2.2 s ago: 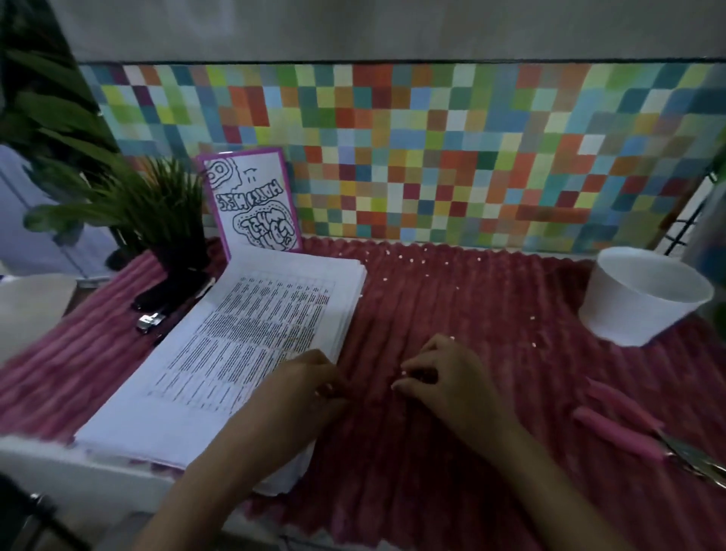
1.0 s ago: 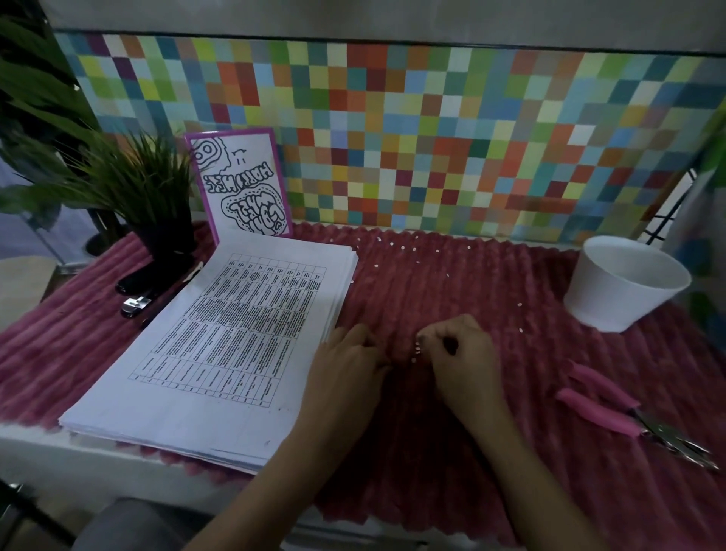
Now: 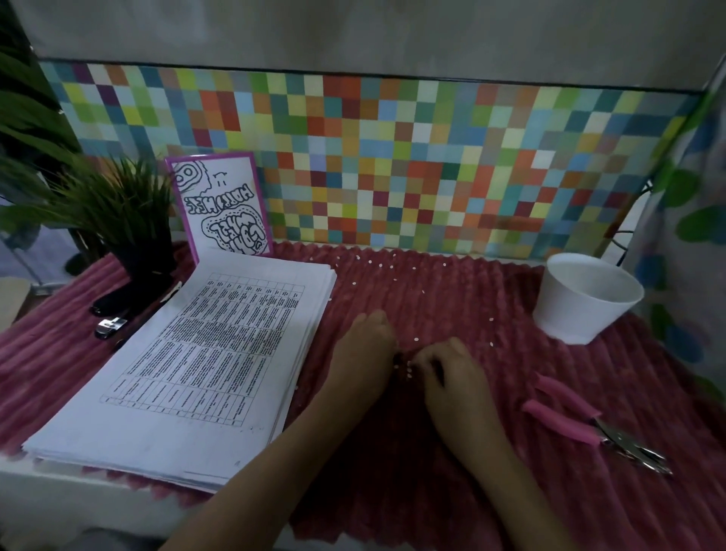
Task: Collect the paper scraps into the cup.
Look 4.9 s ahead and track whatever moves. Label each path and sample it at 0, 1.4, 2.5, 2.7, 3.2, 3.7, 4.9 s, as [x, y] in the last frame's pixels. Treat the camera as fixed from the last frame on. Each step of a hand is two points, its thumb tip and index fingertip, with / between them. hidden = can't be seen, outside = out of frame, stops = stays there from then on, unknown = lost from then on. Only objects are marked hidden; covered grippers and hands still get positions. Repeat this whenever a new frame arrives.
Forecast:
pinch of white paper scraps: hidden [409, 367] [409, 367] [409, 367] [410, 361] [418, 354] [602, 275]
pinch of white paper scraps: hidden hidden [393, 367] [399, 368] [392, 361] [383, 351] [577, 269]
left hand: [387, 342]/[391, 342] [541, 238]/[548, 234] [388, 339]/[386, 343] [403, 366]/[397, 357] [393, 351]/[391, 353] [380, 347]/[374, 354] [567, 272]/[575, 276]
right hand: [424, 363]/[413, 369] [609, 251]/[592, 241] [415, 365]/[409, 358] [412, 369]/[405, 365] [414, 357]/[409, 359] [420, 350]/[419, 362] [612, 277]/[597, 271]

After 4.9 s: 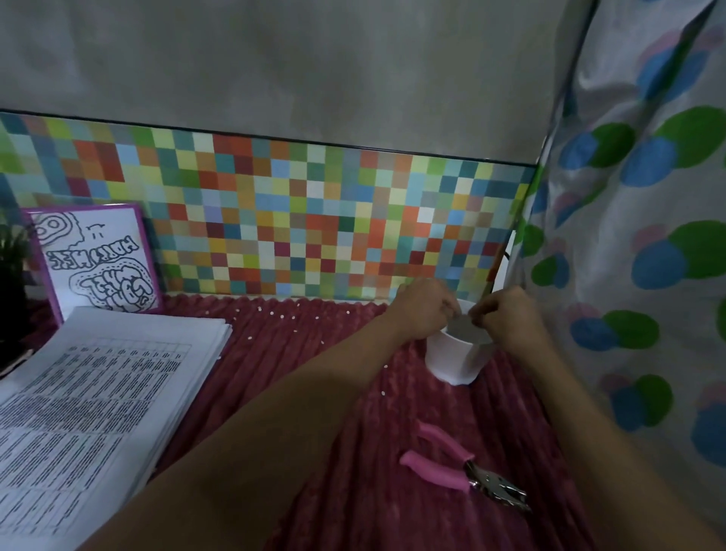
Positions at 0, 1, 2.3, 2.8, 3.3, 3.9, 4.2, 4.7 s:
pinch of white paper scraps: [292, 437] [292, 437] [285, 431] [293, 426] [459, 310] [479, 315] hidden hidden
left hand: [445, 317]/[453, 321] [277, 415]/[271, 410] [237, 405]/[240, 412] [275, 414]/[269, 416] [310, 313]/[307, 328] [456, 319]/[453, 320] [445, 314]/[453, 318] [449, 308]/[443, 306]
right hand: [482, 321]/[470, 315] [340, 410]/[337, 413] [290, 436]/[287, 446] [300, 429]/[296, 442] [459, 307]/[459, 318] [479, 320]/[480, 321] [493, 324]/[465, 317] [487, 316]/[469, 301]

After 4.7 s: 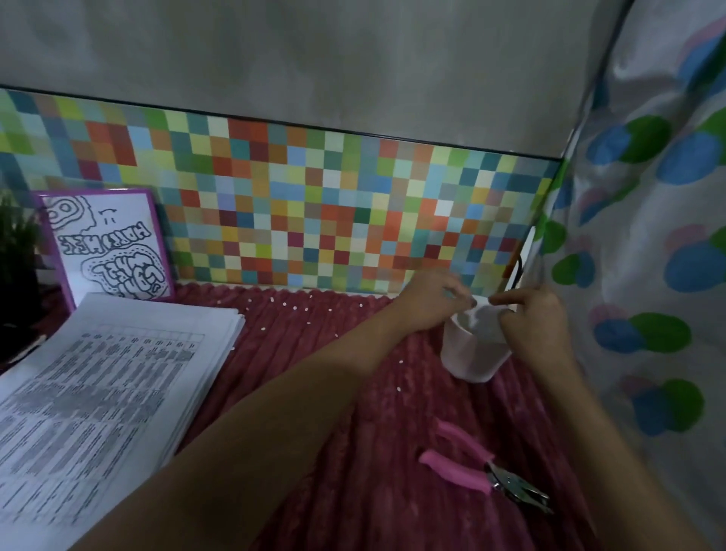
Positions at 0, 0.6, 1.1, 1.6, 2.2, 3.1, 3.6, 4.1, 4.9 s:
small white paper scrap: [398, 389] [398, 389] [397, 387] [455, 380] [463, 384] hidden hidden hidden hidden
small white paper scrap: [400, 360] [400, 360] [400, 360] [400, 360] [403, 362] [493, 310] hidden hidden hidden
small white paper scrap: [336, 334] [336, 334] [336, 334] [336, 334] [336, 334] [336, 334] [336, 334] [331, 332] [473, 317]
left hand: [469, 305]/[463, 302] [289, 418]/[291, 402] [269, 392]/[268, 402] [386, 347]/[381, 359] [399, 355]/[397, 354] [496, 304]/[481, 311] [335, 326]/[329, 323] [336, 328]/[335, 334] [475, 318]/[469, 314]
right hand: [508, 314]/[489, 299] [423, 369]/[409, 355] [397, 385]/[396, 387] [454, 382]/[454, 384] [471, 385]/[467, 396] [504, 323]/[499, 322] [402, 364]/[401, 366] [405, 350]/[400, 358] [500, 332]/[482, 326]

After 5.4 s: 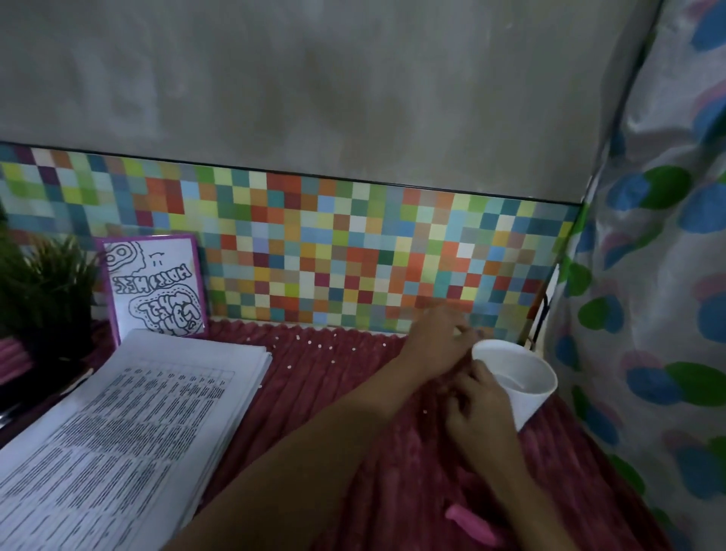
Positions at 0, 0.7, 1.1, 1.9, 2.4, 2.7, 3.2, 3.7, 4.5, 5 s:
small white paper scrap: hidden hidden hidden hidden hidden hidden [202, 492] [286, 402] [331, 364] [378, 321]
left hand: [478, 334]/[468, 348] [261, 379]/[261, 379] [247, 369]/[261, 367] [477, 355]/[491, 345] [351, 351]/[353, 348] [273, 377]/[279, 373] [295, 368]/[292, 368] [273, 345]/[268, 361] [261, 337]/[265, 345] [340, 295]/[337, 308]
right hand: [454, 396]/[445, 400] [431, 405]/[429, 415] [498, 338]/[498, 338] [554, 375]/[525, 355] [345, 411]/[329, 391] [195, 499]/[202, 491] [194, 502]/[194, 495] [288, 402]/[279, 408] [336, 360]/[334, 370] [381, 319]/[380, 334]

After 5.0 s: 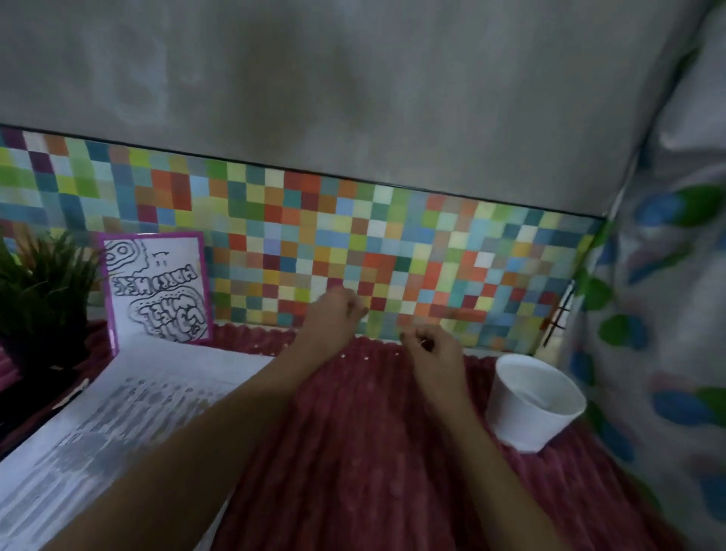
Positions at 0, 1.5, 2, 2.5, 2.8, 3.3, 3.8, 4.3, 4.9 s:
left hand: [361, 304]/[357, 317] [404, 338]/[409, 335] [342, 348]/[335, 349] [330, 342]/[337, 355] [349, 351]/[345, 357] [324, 324]/[325, 341] [330, 341]/[335, 340] [468, 334]/[464, 341] [527, 374]/[523, 376]
right hand: [405, 331]/[405, 348] [463, 342]/[453, 331] [362, 356]/[362, 357] [402, 346]/[398, 346] [402, 359]/[396, 364] [414, 344]/[408, 355] [413, 316]/[416, 325] [552, 338]/[560, 357] [541, 381]/[544, 379]

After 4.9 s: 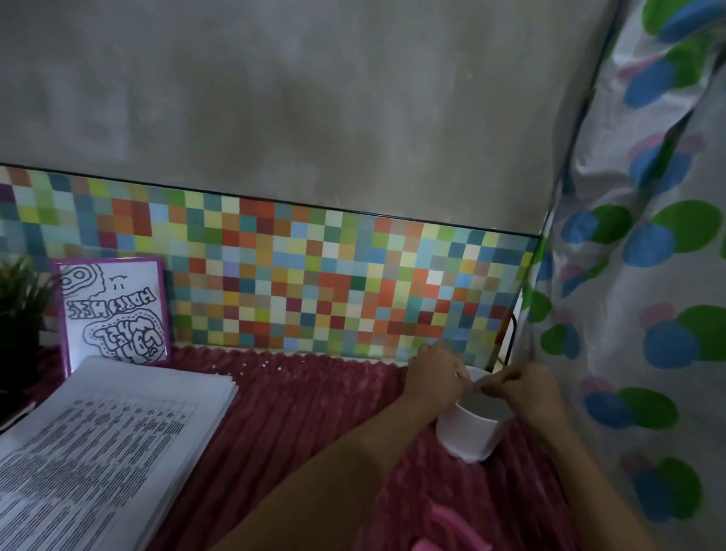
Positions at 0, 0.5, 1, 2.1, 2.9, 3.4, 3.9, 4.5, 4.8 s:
left hand: [469, 384]/[465, 386] [482, 376]/[459, 387] [243, 329]/[246, 339] [200, 354]/[193, 370] [200, 353]/[207, 354] [237, 326]/[244, 333] [469, 369]/[473, 374] [452, 376]/[477, 382] [406, 349]/[413, 341]
right hand: [483, 391]/[485, 389] [490, 388]/[476, 387] [315, 346]/[311, 344] [249, 373]/[245, 374] [260, 371]/[250, 377] [379, 305]/[379, 317] [487, 370]/[489, 381] [510, 390]/[492, 383] [492, 379]/[471, 363]

